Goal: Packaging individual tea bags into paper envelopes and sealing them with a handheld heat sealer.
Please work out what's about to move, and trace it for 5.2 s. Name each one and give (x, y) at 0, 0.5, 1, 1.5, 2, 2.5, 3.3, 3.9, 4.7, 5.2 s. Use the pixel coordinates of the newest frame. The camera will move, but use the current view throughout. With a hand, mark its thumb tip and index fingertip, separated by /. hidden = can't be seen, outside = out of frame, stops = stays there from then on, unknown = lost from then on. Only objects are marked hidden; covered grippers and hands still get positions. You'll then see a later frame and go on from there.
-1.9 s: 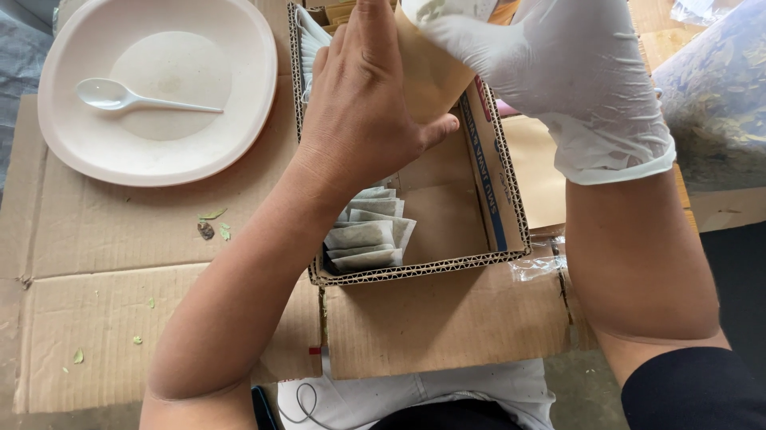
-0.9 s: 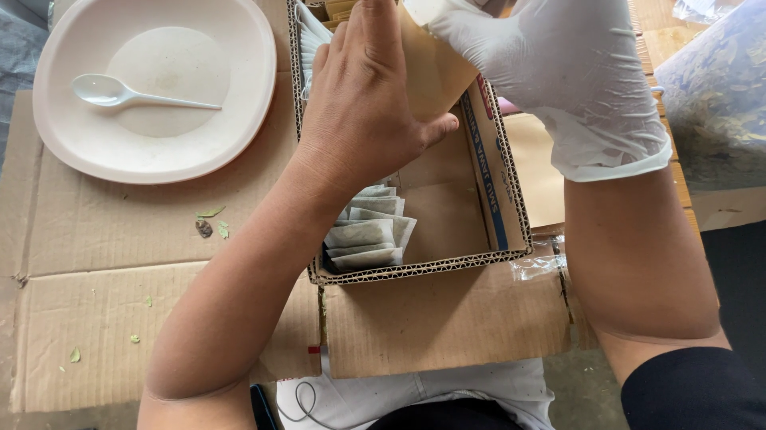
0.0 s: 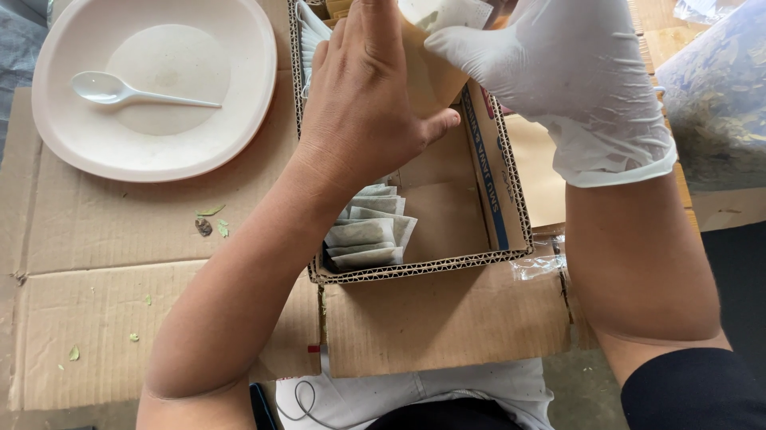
brown paper envelope: (427, 72) (438, 75) (437, 81) (430, 70) (425, 75) (423, 79) (420, 88) (424, 67) (426, 61) (425, 58)
white tea bag: (445, 14) (462, 12) (464, 11) (445, 7) (437, 12) (446, 25) (441, 43) (440, 18) hidden hidden
left hand: (458, 121)/outside (465, 114)/(392, 3) (413, 42)/(408, 49) (390, 41)/(392, 40) (392, 50)/(382, 51) (393, 53)/(388, 52) (392, 52)/(389, 54) (401, 57)/(382, 51) (403, 74)/(385, 66) (404, 76)/(382, 67)
right hand: (459, 36)/(508, 60) (459, 32)/(490, 31) (489, 25)/(525, 35) outside/(539, 21) (463, 2)/(531, 18) (457, 50)/(458, 38) (443, 64)/(464, 63) (451, 54)/(462, 62) (460, 48)/(505, 61) (458, 53)/(484, 44)

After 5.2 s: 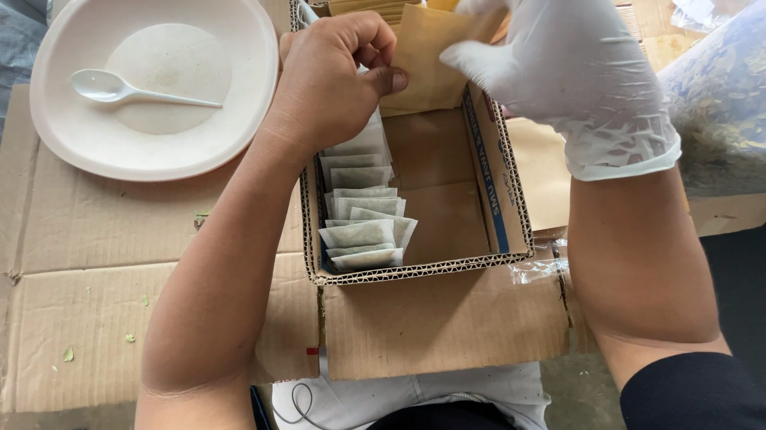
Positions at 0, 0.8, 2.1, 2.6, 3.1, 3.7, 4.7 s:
brown paper envelope: (431, 60) (434, 68) (439, 90) (427, 77) (423, 72) (431, 76) (433, 77)
left hand: (409, 77)/(388, 68) (412, 82)/(395, 61) (428, 85)/(415, 58) (423, 73)/(405, 45) (427, 59)/(403, 17) (440, 68)/(426, 70) (411, 38)/(391, 41)
right hand: (464, 55)/(490, 47) (466, 52)/(479, 52) (433, 60)/(438, 60) (467, 32)/(471, 35) (470, 32)/(495, 34) (461, 58)/(471, 61) (473, 58)/(525, 55)

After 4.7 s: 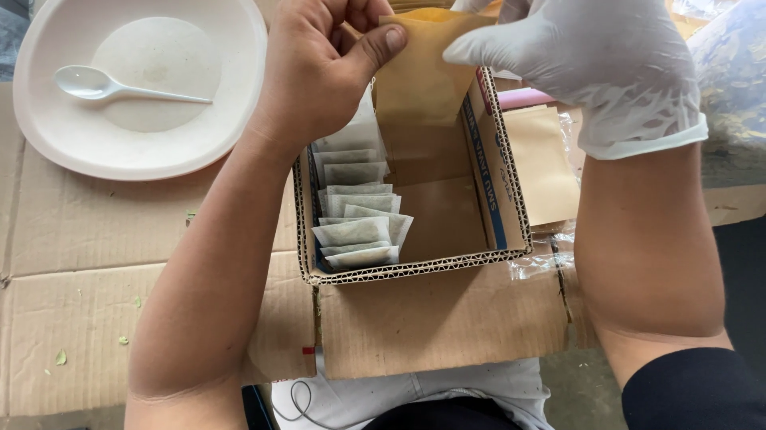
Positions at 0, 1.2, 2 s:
brown paper envelope: (426, 70) (442, 84) (431, 93)
left hand: (403, 31)/(382, 34) (421, 36)/(406, 22) (412, 48)/(388, 31)
right hand: (467, 50)/(521, 46) (488, 53)/(523, 42) (460, 58)/(468, 61)

